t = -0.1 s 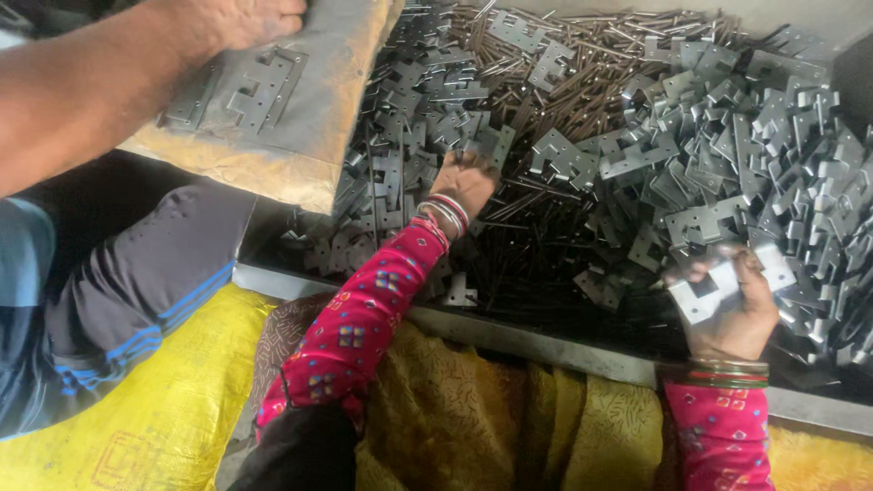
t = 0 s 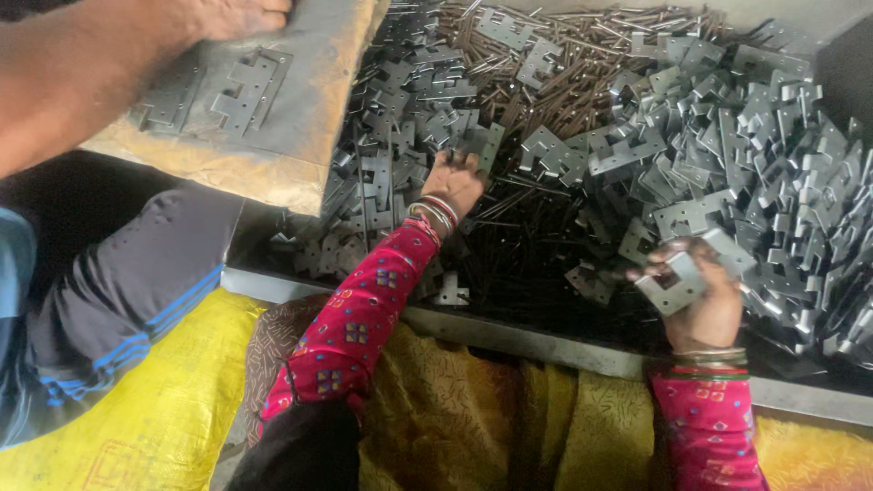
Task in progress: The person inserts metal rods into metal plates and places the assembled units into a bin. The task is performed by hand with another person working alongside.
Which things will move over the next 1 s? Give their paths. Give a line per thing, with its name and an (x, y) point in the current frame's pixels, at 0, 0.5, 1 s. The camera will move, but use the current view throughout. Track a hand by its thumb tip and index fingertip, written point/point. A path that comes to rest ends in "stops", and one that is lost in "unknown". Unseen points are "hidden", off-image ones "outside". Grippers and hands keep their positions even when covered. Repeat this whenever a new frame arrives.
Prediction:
shiny notched metal hinge plates: (681, 280) (589, 281) (605, 282)
left hand: (474, 183)/(479, 176) (537, 211)/(527, 193) (445, 215)/(437, 199)
right hand: (700, 257)/(686, 252) (566, 279)/(557, 277) (586, 266)/(576, 266)

